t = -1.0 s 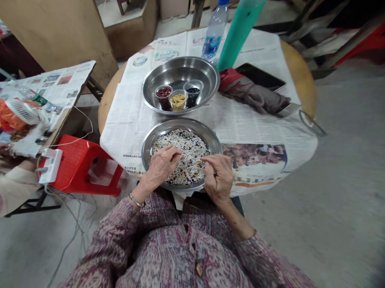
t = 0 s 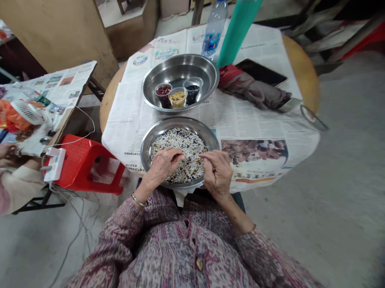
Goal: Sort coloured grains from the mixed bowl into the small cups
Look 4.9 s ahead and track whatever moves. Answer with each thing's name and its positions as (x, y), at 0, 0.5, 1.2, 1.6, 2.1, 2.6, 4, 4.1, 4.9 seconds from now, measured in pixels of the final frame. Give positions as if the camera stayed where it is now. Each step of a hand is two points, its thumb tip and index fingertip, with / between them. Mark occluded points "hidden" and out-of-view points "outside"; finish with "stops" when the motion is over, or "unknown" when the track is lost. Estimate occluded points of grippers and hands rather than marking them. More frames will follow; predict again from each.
left hand: (183, 156)/(184, 156) (182, 159)/(184, 159) (185, 165)/(185, 165) (170, 157)/(176, 156) (185, 159)/(187, 161) (170, 159)/(171, 162) (169, 162)/(169, 164) stops
right hand: (205, 159)/(198, 158) (205, 161)/(197, 159) (205, 161)/(197, 158) (206, 160)/(197, 158) (205, 160)/(197, 158) (201, 161)/(196, 158) (190, 160)/(187, 160) stops

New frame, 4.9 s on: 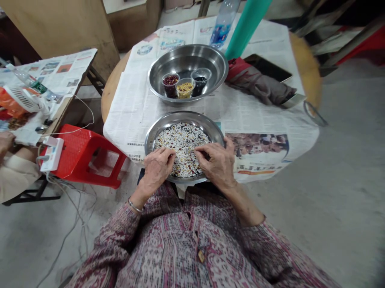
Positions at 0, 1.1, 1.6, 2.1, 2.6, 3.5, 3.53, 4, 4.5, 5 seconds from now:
left hand: (174, 155)/(175, 156) (180, 150)/(181, 151) (171, 147)/(175, 148) (178, 151)/(182, 153) (182, 153)/(188, 153) (186, 151)/(187, 151) stops

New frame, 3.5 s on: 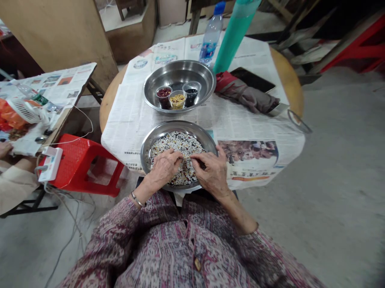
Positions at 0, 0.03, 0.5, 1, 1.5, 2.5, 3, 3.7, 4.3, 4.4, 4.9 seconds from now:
left hand: (181, 159)/(182, 160) (181, 159)/(182, 160) (180, 160)/(182, 160) (180, 160)/(182, 161) (180, 159)/(181, 160) (179, 164)/(182, 164) (180, 166)/(182, 166) (182, 171)/(183, 170) (185, 172)/(186, 168) (186, 173)/(188, 171) (169, 158)/(171, 153)

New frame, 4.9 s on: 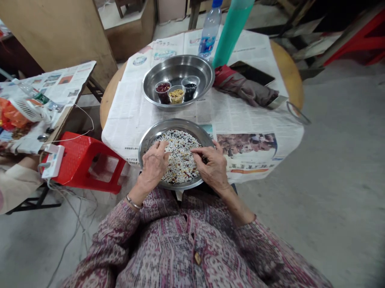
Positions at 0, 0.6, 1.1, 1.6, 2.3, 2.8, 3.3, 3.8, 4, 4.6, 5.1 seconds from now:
left hand: (169, 152)/(171, 147) (184, 158)/(186, 160) (181, 156)/(178, 160) (159, 108)/(166, 106) (147, 116)/(154, 115) (146, 143)/(149, 140) (145, 143)/(148, 143) (146, 142)/(149, 143) (143, 140)/(146, 139) (145, 141)/(148, 137) (146, 140)/(148, 137)
right hand: (194, 153)/(189, 153) (194, 153)/(189, 154) (194, 153)/(189, 154) (193, 155)/(189, 154) (196, 152)/(190, 150) (180, 140)/(179, 141) (171, 141)/(173, 141) (171, 141)/(173, 142) (174, 146)/(174, 147) (169, 124)/(170, 128) (167, 82)/(165, 77)

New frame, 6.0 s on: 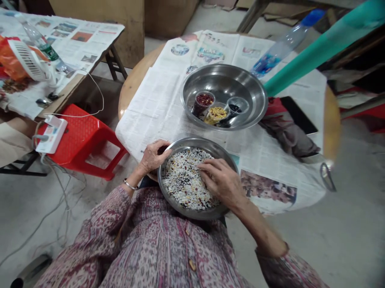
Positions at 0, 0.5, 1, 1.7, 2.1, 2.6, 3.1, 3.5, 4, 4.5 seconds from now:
right hand: (200, 171)/(194, 168) (191, 163)/(187, 162) (193, 194)/(193, 197) (186, 157)/(184, 148) (187, 163)/(185, 154) (205, 164)/(200, 162) (203, 160)/(198, 158) (205, 159)/(200, 158) (208, 158)/(205, 157) (204, 159)/(204, 161)

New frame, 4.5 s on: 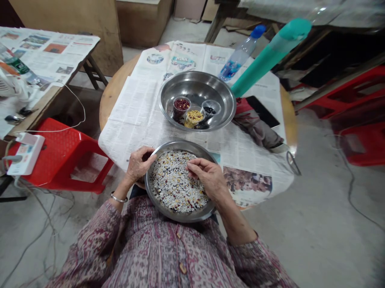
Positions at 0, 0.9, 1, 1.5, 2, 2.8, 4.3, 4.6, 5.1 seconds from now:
right hand: (187, 163)/(188, 165) (187, 164)/(182, 164) (191, 162)/(186, 162) (203, 111)/(199, 108) (184, 156)/(179, 155) (176, 174)/(175, 175) (174, 155)/(173, 154) (173, 156)/(170, 155) (172, 156)/(169, 158)

